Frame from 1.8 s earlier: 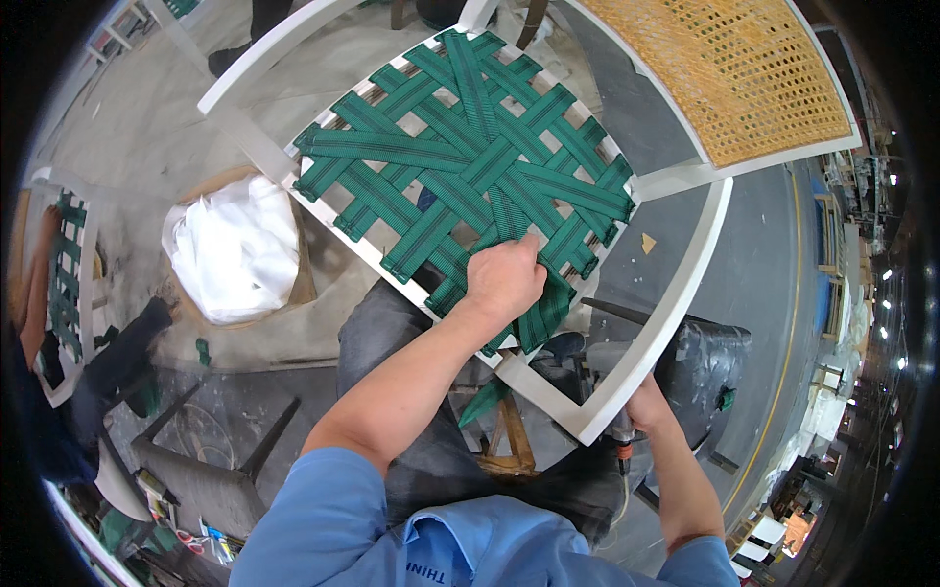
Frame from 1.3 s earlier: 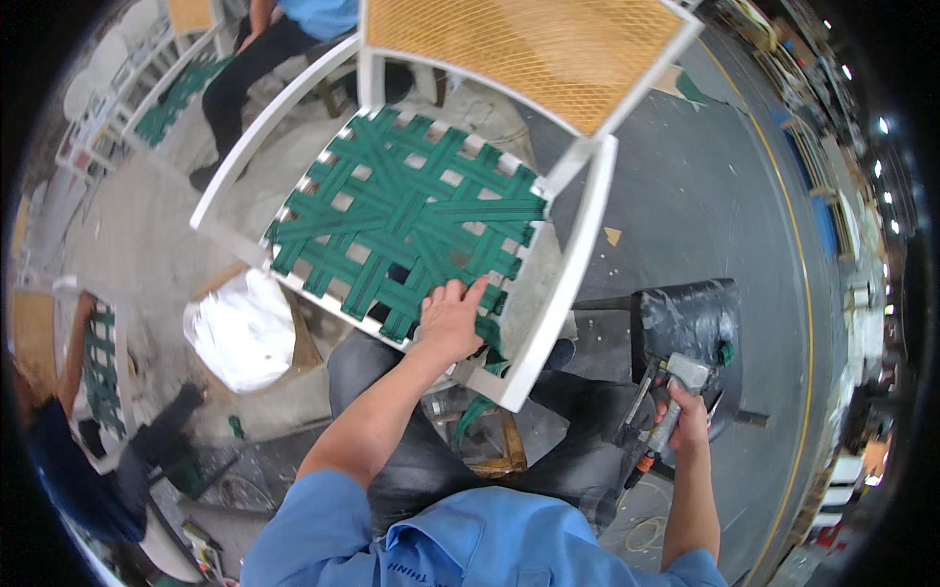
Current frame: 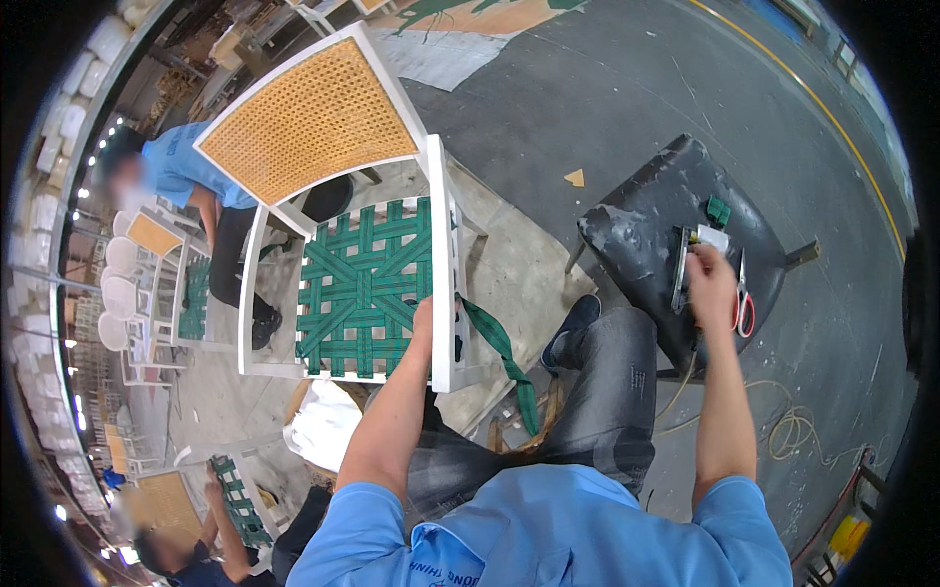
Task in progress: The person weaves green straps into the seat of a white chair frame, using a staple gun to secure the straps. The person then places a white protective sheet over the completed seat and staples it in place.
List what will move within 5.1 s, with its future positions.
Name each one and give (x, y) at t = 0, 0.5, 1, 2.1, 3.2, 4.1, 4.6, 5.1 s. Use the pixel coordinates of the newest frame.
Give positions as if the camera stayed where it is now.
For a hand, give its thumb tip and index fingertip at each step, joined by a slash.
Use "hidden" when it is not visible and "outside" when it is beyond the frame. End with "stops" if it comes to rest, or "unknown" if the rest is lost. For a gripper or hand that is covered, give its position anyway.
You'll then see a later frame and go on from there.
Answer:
loose green webbing strap: (492, 335) (483, 349) (472, 341) (470, 340) (471, 338) (463, 334) stops
left hand: (449, 304)/(442, 303) (442, 306)/(437, 297) (443, 308)/(435, 299) (436, 312)/(435, 301) (438, 315)/(433, 301) (450, 349)/(435, 324) (449, 348)/(433, 326) (435, 342)/(407, 311)
right hand: (673, 259)/(681, 252) (471, 343)/(461, 336) (465, 348)/(454, 345) (465, 350)/(455, 343) (460, 347)/(457, 340) (458, 350)/(459, 350) (458, 350)/(461, 349) (455, 352)/(450, 347)

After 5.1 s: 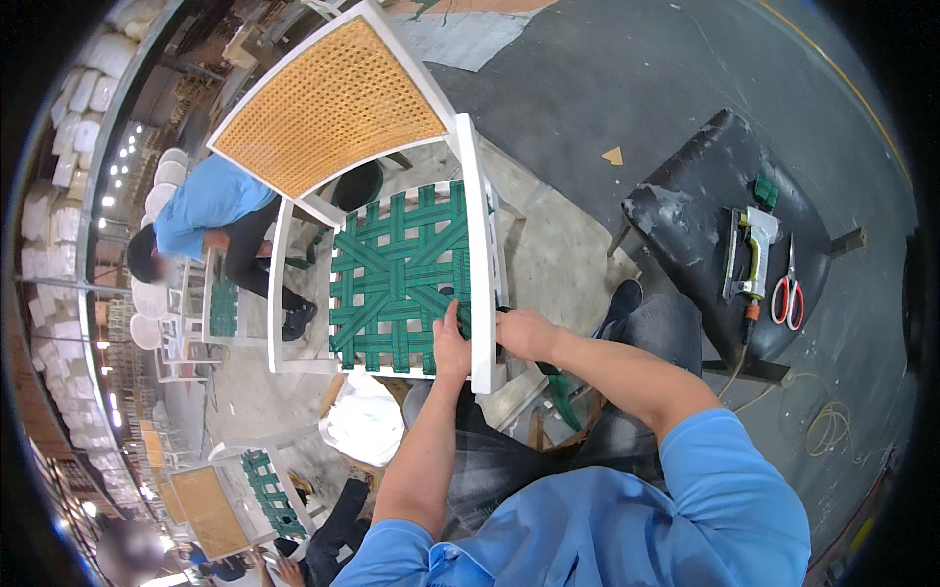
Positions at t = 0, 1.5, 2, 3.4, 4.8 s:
pneumatic staple gun: (754, 249) (754, 249) (754, 249) (761, 263) (569, 323)
loose green webbing strap: (507, 326) (503, 328) (501, 332) (504, 328) (465, 342)
left hand: (483, 329)/(453, 296) (493, 320)/(467, 294) (492, 320)/(466, 295) (477, 318)/(467, 298) (436, 314)/(449, 312)
right hand: (504, 340)/(499, 335) (520, 328)/(516, 326) (519, 330)/(515, 327) (751, 255)/(770, 255) (588, 329)/(585, 320)

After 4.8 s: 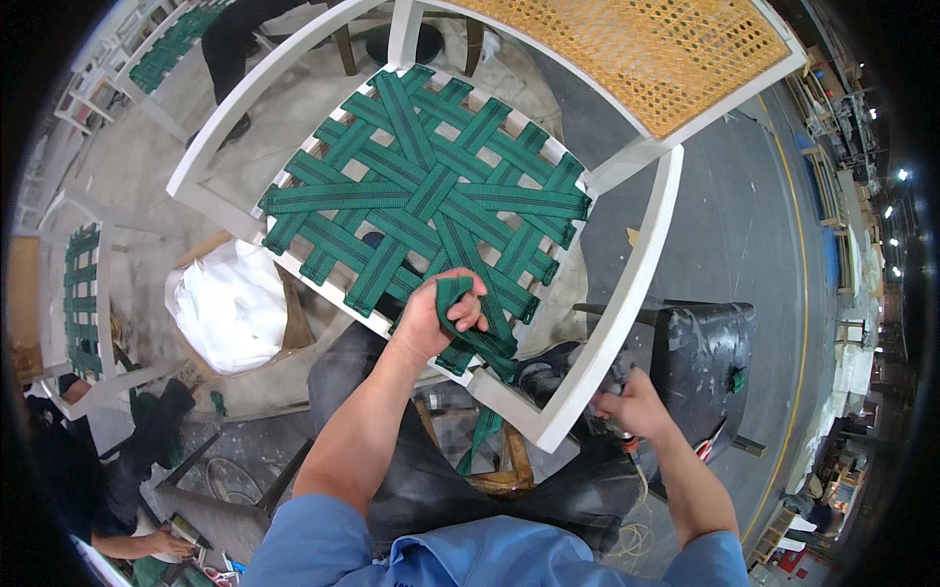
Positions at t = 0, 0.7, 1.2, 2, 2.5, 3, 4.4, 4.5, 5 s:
pneumatic staple gun: (595, 390) (544, 371) (536, 366) (567, 378) (718, 400) (710, 402) stops
loose green webbing strap: (477, 338) (485, 332) (483, 334) (485, 338) (502, 384) (510, 400) (501, 396) stops
left hand: (461, 279)/(480, 289) (472, 307)/(498, 299) (474, 302)/(500, 294) (479, 301)/(501, 296) (472, 358)/(500, 351) (494, 337)/(491, 329) (485, 326)/(483, 317) (487, 328)/(485, 319) (483, 328)/(479, 313)
right hand: (595, 399)/(596, 389) (550, 412)/(552, 358) (540, 417)/(544, 350) (580, 418)/(579, 395) (722, 384)/(716, 386) (708, 399)/(706, 400) (685, 434)/(700, 438) stops

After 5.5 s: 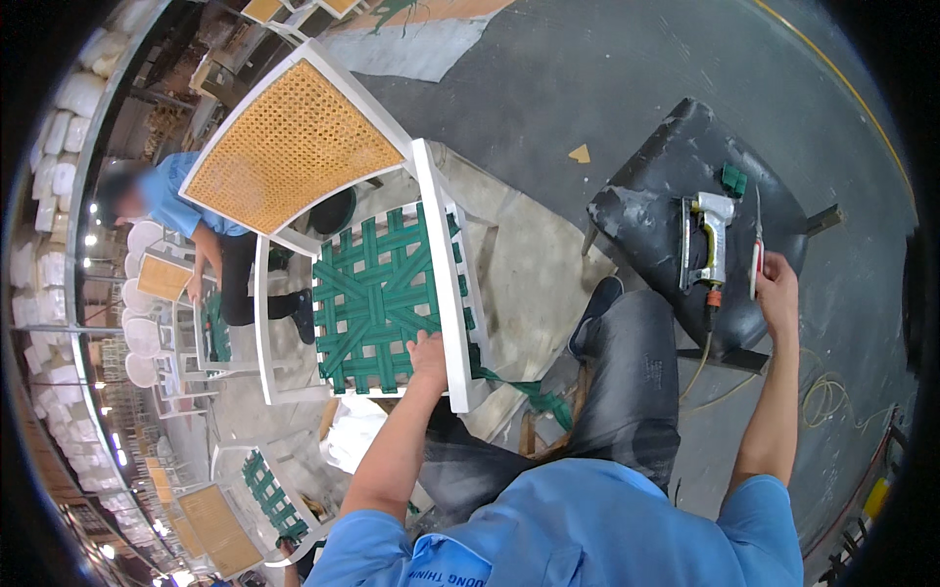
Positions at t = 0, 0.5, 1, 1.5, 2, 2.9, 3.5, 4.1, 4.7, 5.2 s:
red-handled scissors: (758, 252) (523, 319) (498, 327) (499, 328) (500, 332) (513, 323) (765, 254) (758, 257) stops
loose green webbing strap: (529, 390) (525, 387) (520, 379) (517, 377) (516, 378) (499, 374) (500, 377) (528, 346) hidden hidden
left hand: (455, 360)/(445, 346) (452, 361)/(450, 352) (453, 360)/(451, 353) (453, 367)/(453, 361) (454, 369)/(455, 361) (414, 347)/(413, 342) (427, 348)/(425, 342) (404, 360)/(401, 351) (452, 387)/(453, 381) (452, 388)/(453, 381)
right hand: (746, 272)/(749, 258) (534, 323)/(519, 297) (495, 321)/(470, 318) (498, 316)/(472, 323) (502, 329)/(474, 322) (513, 325)/(505, 307) (757, 258)/(771, 251) (526, 341)/(527, 328) (539, 354)/(538, 343) (494, 341)/(483, 336)

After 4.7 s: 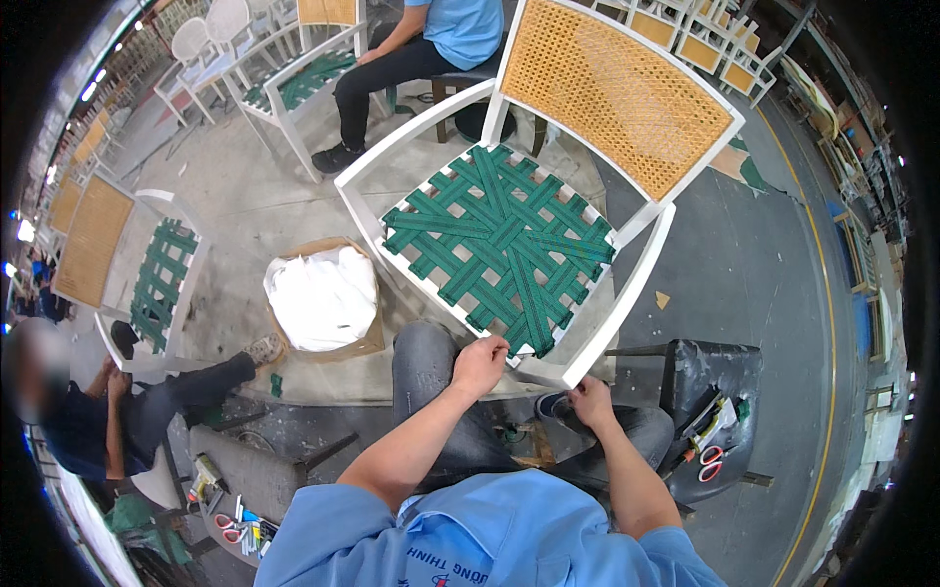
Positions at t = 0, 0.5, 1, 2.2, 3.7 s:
white chair with cane back and green webbed seat: (524, 208) (524, 208) (524, 208) (524, 200) (545, 208)
left hand: (503, 349)/(504, 345) (505, 350)/(506, 345) (491, 345)/(492, 341) (429, 408)/(431, 402) (393, 269)/(370, 261)
right hand: (567, 388)/(570, 380) (558, 350)/(555, 339) (557, 345)/(557, 340) (553, 343)/(556, 337) (661, 316)/(670, 283)

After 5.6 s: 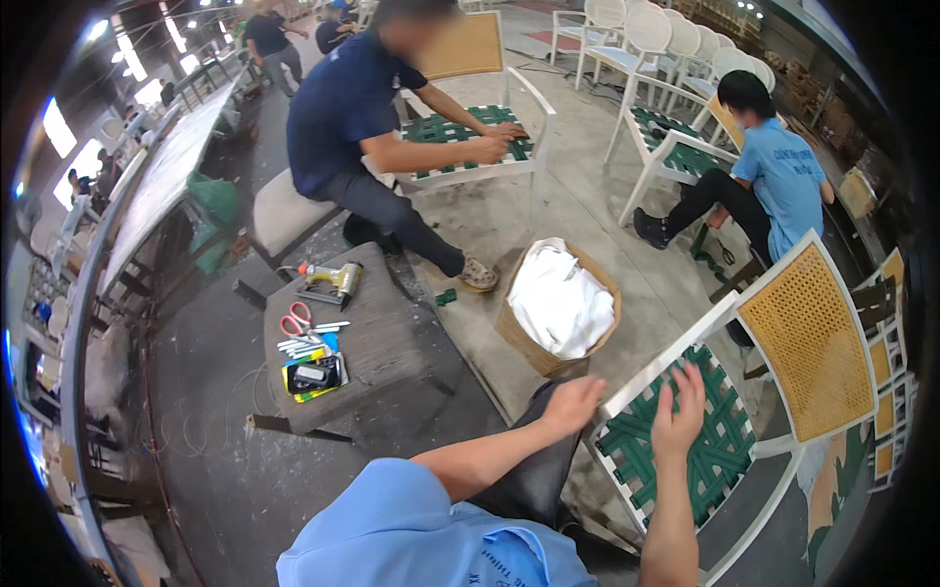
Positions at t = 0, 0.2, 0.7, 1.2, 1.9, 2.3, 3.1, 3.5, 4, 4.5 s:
white fabric sheet: (560, 299) (560, 299) (567, 294) (572, 298) (584, 282) (608, 253) (702, 362) (753, 410) (805, 429) (798, 418)
left hand: (620, 382)/(615, 383) (597, 363)/(600, 370) (578, 310)/(564, 317) (581, 328)/(570, 333) (569, 286)/(556, 298) (598, 213)/(566, 220) (788, 263)/(784, 217) (818, 237)/(813, 198) (837, 274)/(830, 245) (812, 271)/(809, 252)
right hand: (667, 399)/(678, 385) (657, 345)/(663, 334) (627, 353)/(638, 344) (631, 351)/(641, 339) (629, 348)/(638, 339) (623, 344)/(634, 331) (708, 395)/(712, 360) (825, 451)/(831, 436) (861, 484)/(866, 479) (849, 487)/(852, 477)

